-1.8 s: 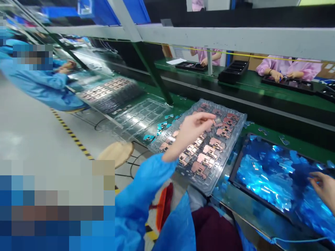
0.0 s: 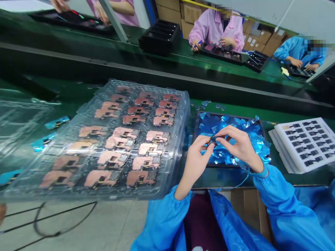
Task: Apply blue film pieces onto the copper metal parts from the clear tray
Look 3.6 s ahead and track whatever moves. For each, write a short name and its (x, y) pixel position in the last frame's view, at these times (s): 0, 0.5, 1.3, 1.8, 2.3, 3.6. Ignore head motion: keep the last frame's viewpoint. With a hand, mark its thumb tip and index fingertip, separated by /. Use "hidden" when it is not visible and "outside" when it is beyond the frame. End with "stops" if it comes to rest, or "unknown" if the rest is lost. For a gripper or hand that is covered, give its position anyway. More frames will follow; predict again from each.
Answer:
copper metal part with blue film: (213, 140) (216, 141) (205, 140) (207, 143) (202, 150) (201, 156)
left hand: (215, 144)/(216, 146) (218, 146)/(215, 140) (205, 140)/(203, 134) (208, 142)/(205, 139) (202, 155)/(202, 146) (199, 159)/(196, 151)
right hand: (217, 138)/(215, 138) (221, 139)/(215, 138) (235, 151)/(233, 152) (238, 147)/(234, 148) (229, 159)/(223, 163) (213, 162)/(212, 163)

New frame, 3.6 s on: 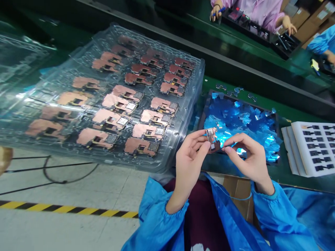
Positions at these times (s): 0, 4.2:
left hand: (210, 141)/(206, 132) (237, 143)/(238, 127)
right hand: (226, 147)/(224, 148) (277, 94)/(277, 86)

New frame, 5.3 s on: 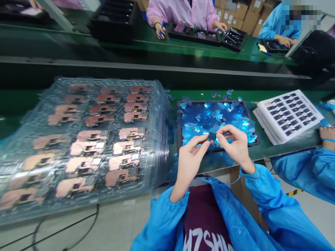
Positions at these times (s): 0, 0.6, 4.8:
left hand: (212, 142)/(211, 137) (211, 142)/(210, 136) (220, 149)/(211, 144)
right hand: (217, 133)/(217, 136) (218, 137)/(214, 138) (220, 142)/(217, 139)

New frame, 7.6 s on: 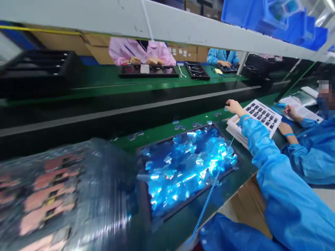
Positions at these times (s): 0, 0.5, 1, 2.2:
right hand: (224, 108)/(224, 107) (222, 109)/(224, 106) (220, 112)/(226, 113) (221, 116)/(222, 114)

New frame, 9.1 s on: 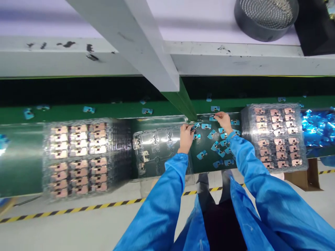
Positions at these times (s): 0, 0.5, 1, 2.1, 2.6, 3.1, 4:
copper metal part with blue film: hidden hidden hidden (299, 99) outside (319, 157) (328, 150)
left hand: (193, 131)/(195, 127) (199, 147)/(203, 139) (207, 157)/(207, 151) (273, 104)/(274, 100) outside/(333, 120) (312, 169)/(311, 157) (331, 151)/(320, 148)
right hand: (214, 117)/(213, 116) (215, 125)/(213, 120) (324, 199)/(315, 188) (289, 100)/(292, 99) outside (327, 163)/(326, 157) (334, 149)/(326, 146)

